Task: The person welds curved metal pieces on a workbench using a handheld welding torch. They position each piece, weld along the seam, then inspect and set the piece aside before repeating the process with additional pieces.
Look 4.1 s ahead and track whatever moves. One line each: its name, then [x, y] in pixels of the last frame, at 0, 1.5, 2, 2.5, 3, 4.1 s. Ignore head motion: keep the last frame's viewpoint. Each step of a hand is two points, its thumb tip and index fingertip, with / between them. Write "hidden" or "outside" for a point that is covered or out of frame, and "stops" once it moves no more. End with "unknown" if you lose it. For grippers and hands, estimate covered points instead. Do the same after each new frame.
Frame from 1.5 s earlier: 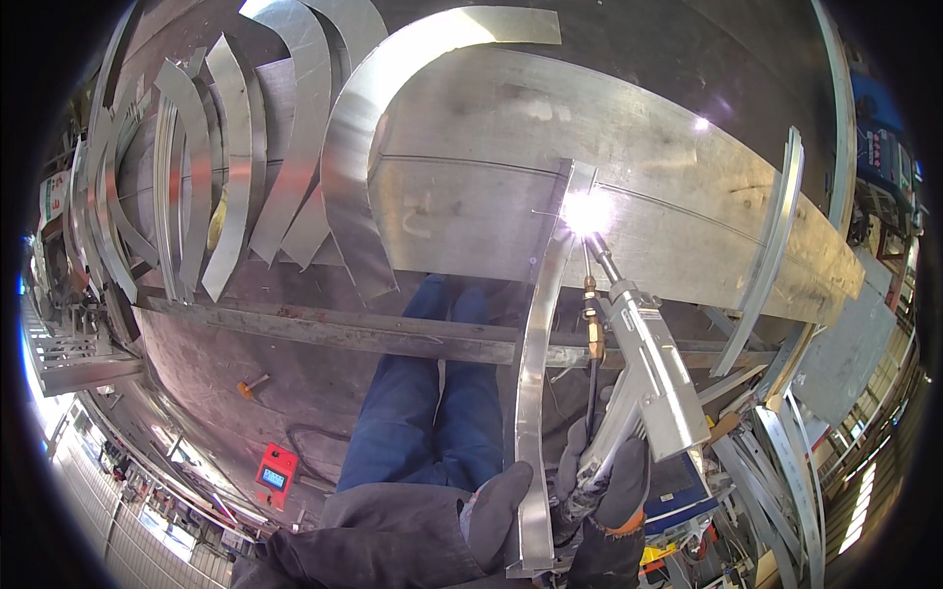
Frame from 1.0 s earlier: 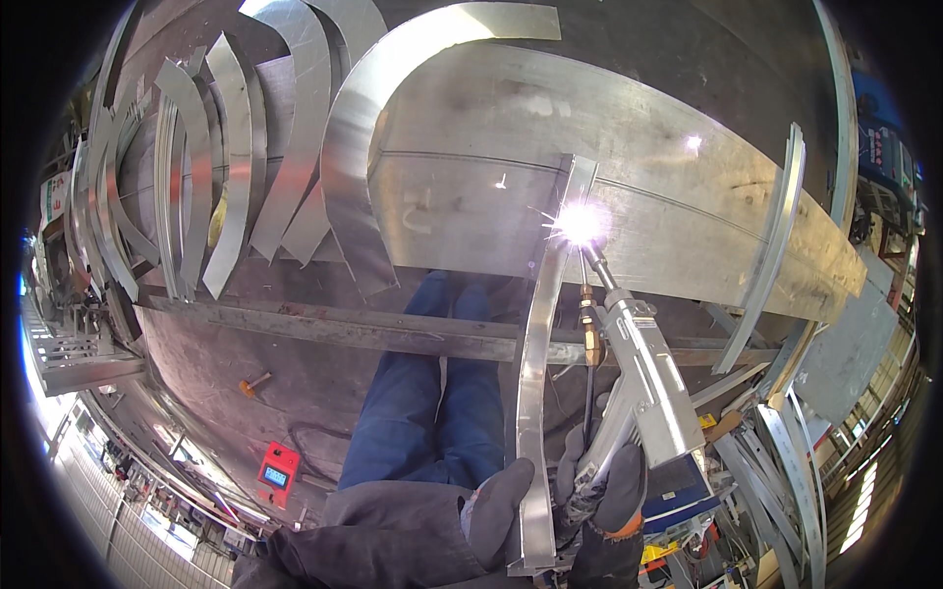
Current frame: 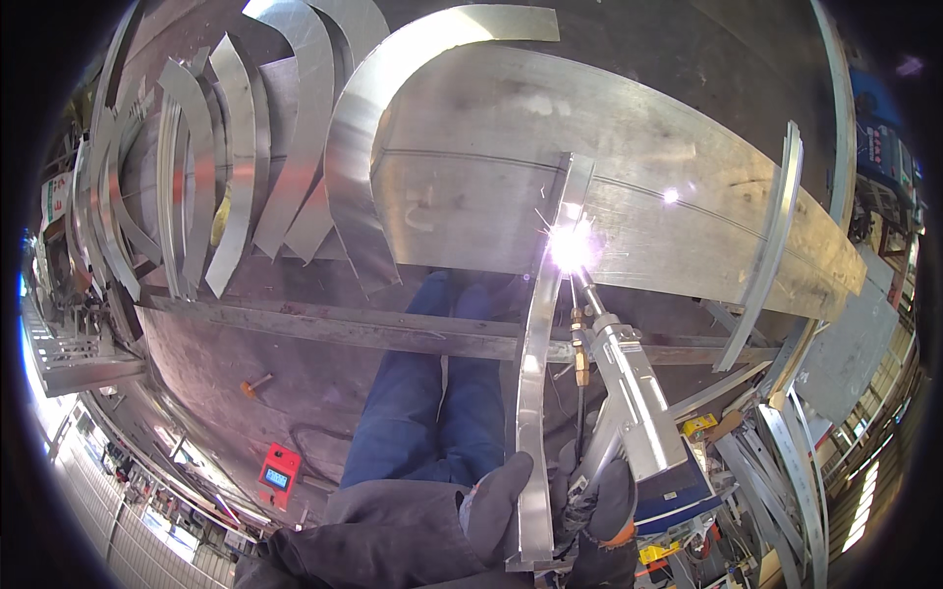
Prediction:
handheld welding torch: [628, 392] [758, 194] stops
curved metal piece: [535, 346] hidden hidden hidden hidden [689, 584]
left hand: [516, 456]/[562, 481] outside outside outside outside outside/[564, 418]
right hand: [604, 460]/[605, 433] [734, 560]/[686, 458] [521, 459]/[534, 420] outside outside/[682, 551] [564, 453]/[577, 422]

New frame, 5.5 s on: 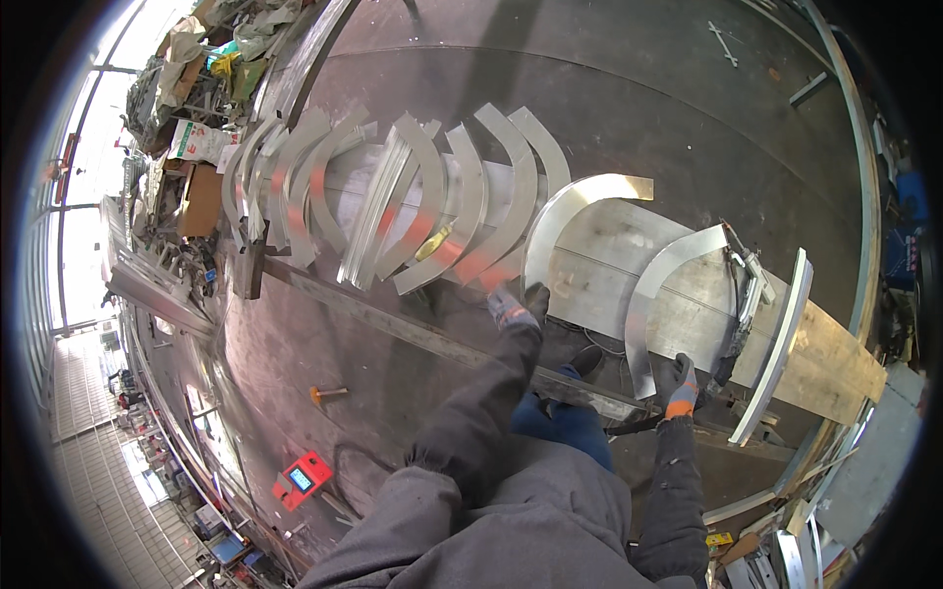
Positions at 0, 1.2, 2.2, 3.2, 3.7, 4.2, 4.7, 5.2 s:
curved metal piece: [547, 225] [595, 278] [688, 298] [680, 307] [708, 283] [657, 277] stops
curved metal piece: [557, 177] [557, 177] [557, 177] [557, 177] [557, 177] [557, 177] [549, 237] [504, 257]
left hand: [549, 293]/[513, 281] [560, 357]/[554, 331] [576, 470]/[580, 419] [586, 465]/[594, 418] [555, 352]/[547, 332] [534, 276]/[522, 248] [539, 282]/[539, 270] [496, 350]/[527, 341]
right hand: [663, 365]/[677, 355] [607, 285]/[598, 290] [689, 330]/[660, 302] [693, 313]/[664, 289] [691, 307]/[704, 305] [683, 312]/[693, 295] outside outside

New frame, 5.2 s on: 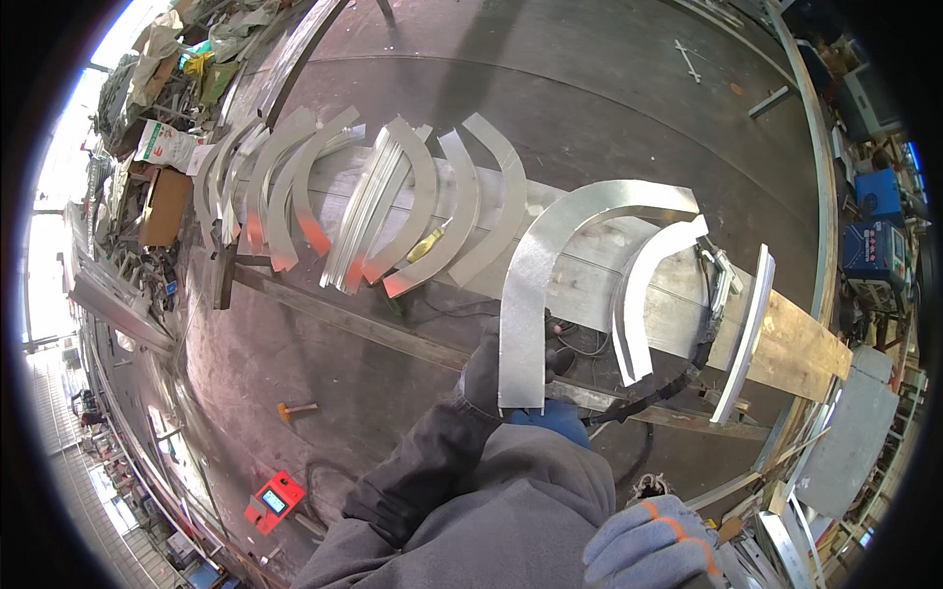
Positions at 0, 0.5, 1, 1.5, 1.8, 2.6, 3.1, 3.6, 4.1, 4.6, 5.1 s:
curved metal piece: [542, 243] [556, 228] [597, 272] [599, 295] [608, 284] [641, 287] [648, 280] [655, 336] [673, 325] [643, 270] [652, 271]
curved metal piece: [514, 199] [514, 199] [514, 199] [514, 199] [514, 199] [514, 199] [514, 199] [514, 199] [514, 199] [514, 199] [534, 221]
left hand: [519, 337]/[544, 328] [503, 341]/[536, 339] [522, 356]/[542, 369] [528, 359]/[561, 377] [532, 377]/[556, 389] [536, 384]/[529, 361] [549, 379]/[549, 357] [571, 390]/[559, 354] [573, 401]/[569, 369] [489, 282]/[478, 253] [539, 287]/[532, 272]
right hand: [629, 575]/[609, 563] [625, 527]/[605, 516] [593, 305]/[581, 288] [581, 300]/[578, 295] [575, 309]/[566, 316] [654, 305]/[602, 291] [614, 347]/[585, 317] [705, 301]/[681, 292] [698, 280]/[682, 285] [648, 289]/[660, 283] [594, 330]/[591, 320]

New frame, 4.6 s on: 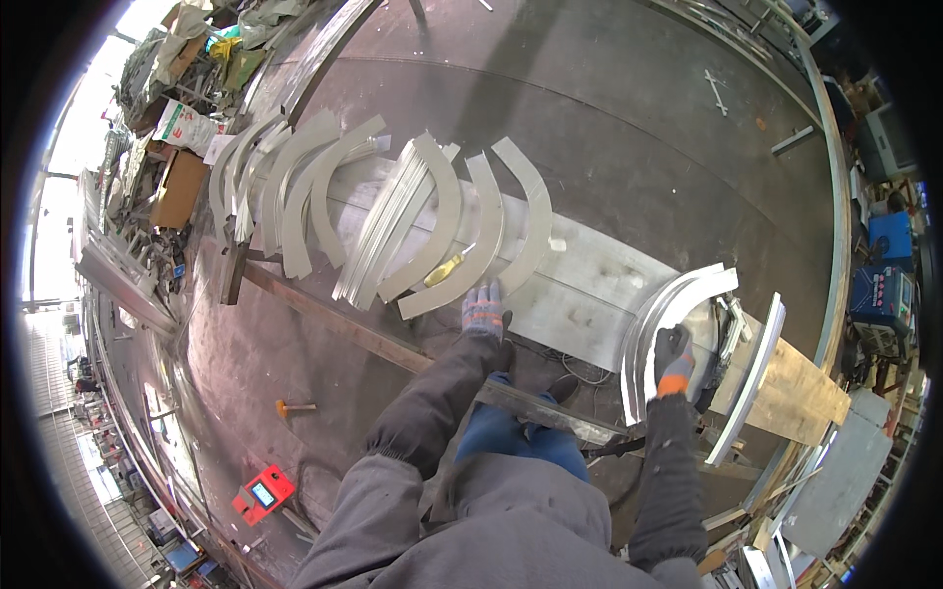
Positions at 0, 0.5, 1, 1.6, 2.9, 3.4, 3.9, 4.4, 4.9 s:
curved metal piece: [659, 317] [670, 333] stops
curved metal piece: [538, 221] [558, 262] [615, 297] [638, 333] [637, 368] [637, 401] [593, 331] [622, 374] [683, 309]
left hand: [504, 311]/[495, 281] [556, 329]/[551, 311] [568, 415]/[564, 367] [571, 493]/[589, 440] [561, 448]/[575, 457] [548, 441]/[576, 455] [572, 346]/[587, 326] [613, 419]/[612, 371] [545, 370]/[526, 336]
right hand: [661, 333]/[673, 327] [606, 375]/[603, 364] [605, 361]/[615, 345] [639, 380]/[606, 345] [633, 371]/[632, 356] [635, 360]/[641, 350] [577, 418]/[603, 378] [565, 448]/[575, 421] [653, 367]/[680, 352]

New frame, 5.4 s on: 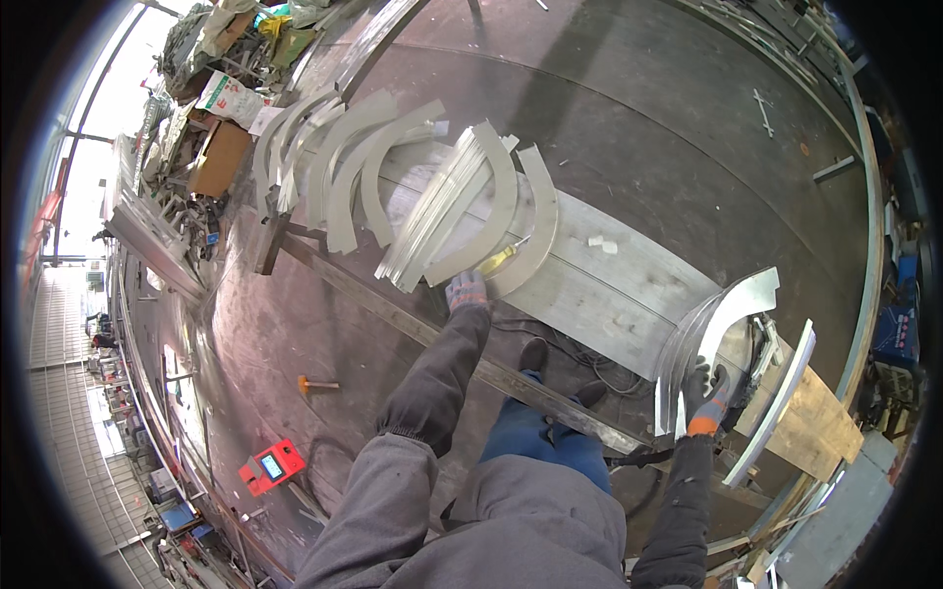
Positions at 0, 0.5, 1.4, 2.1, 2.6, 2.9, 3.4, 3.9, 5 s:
curved metal piece: [542, 228] [677, 333] [708, 351] [660, 321] [649, 360] [645, 373] [662, 394] [671, 350] [721, 332]
left hand: [481, 293]/[479, 275] [545, 392]/[562, 372] [568, 419]/[584, 387] [557, 398]/[581, 427] [582, 416]/[603, 425] [588, 424]/[606, 419] [609, 432]/[634, 422] [613, 373]/[618, 353] [486, 312]/[481, 290]
right hand: [698, 374]/[719, 365] [645, 375]/[650, 355] [678, 407]/[690, 380] [636, 359]/[641, 339] [651, 366]/[636, 351] [660, 369]/[636, 352] [696, 370]/[655, 336] [620, 422]/[618, 383] [715, 371]/[733, 354]

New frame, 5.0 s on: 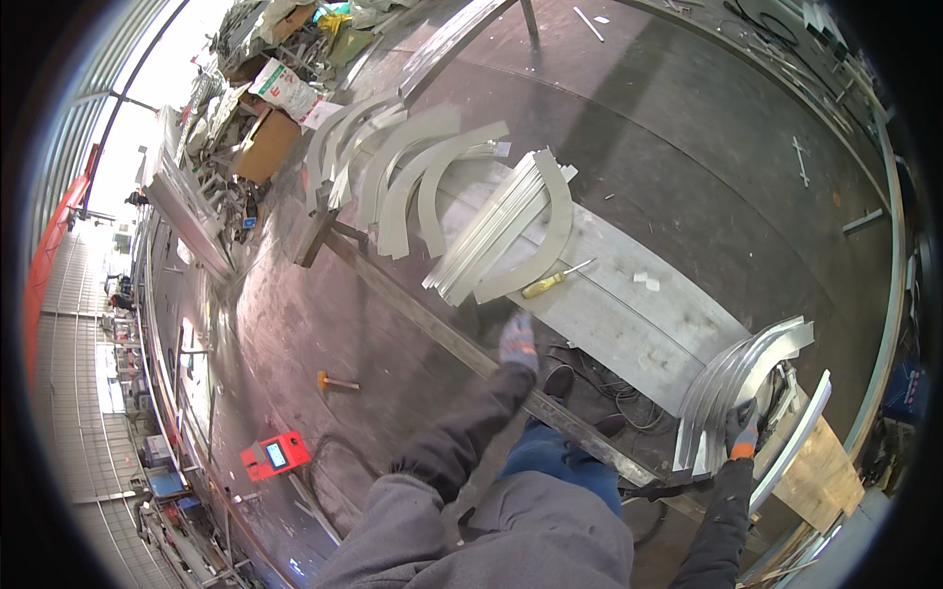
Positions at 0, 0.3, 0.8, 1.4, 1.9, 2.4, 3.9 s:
curved metal piece: [690, 395] [690, 395] [690, 395] [690, 395] [690, 395] [675, 408] [332, 524]
curved metal piece: [701, 390] [701, 390] [701, 390] [701, 390] [701, 390] [686, 408] [326, 515]
curved metal piece: [713, 387] [713, 387] [713, 387] [713, 387] [713, 387] [698, 409] [319, 507]
curved metal piece: [725, 383] [725, 383] [725, 383] [725, 383] [725, 383] [708, 414] [298, 516]
curved metal piece: [744, 375] [749, 380] [755, 373] [755, 373] [755, 373] [722, 411] [294, 505]
curved metal piece: [557, 236] [559, 231] [647, 320] [692, 369] [636, 301] [636, 301] hidden
left hand: [527, 334]/[525, 312] [491, 290]/[492, 274] [556, 405]/[560, 376] [587, 458]/[590, 424] [563, 374]/[564, 344] [692, 432]/[680, 418] [318, 527]/[335, 525]
right hand: [735, 413]/[753, 398] [729, 423]/[746, 410] [682, 390]/[682, 367] [677, 412]/[671, 386] [745, 438]/[750, 428] [722, 406]/[719, 390] [295, 494]/[311, 497]

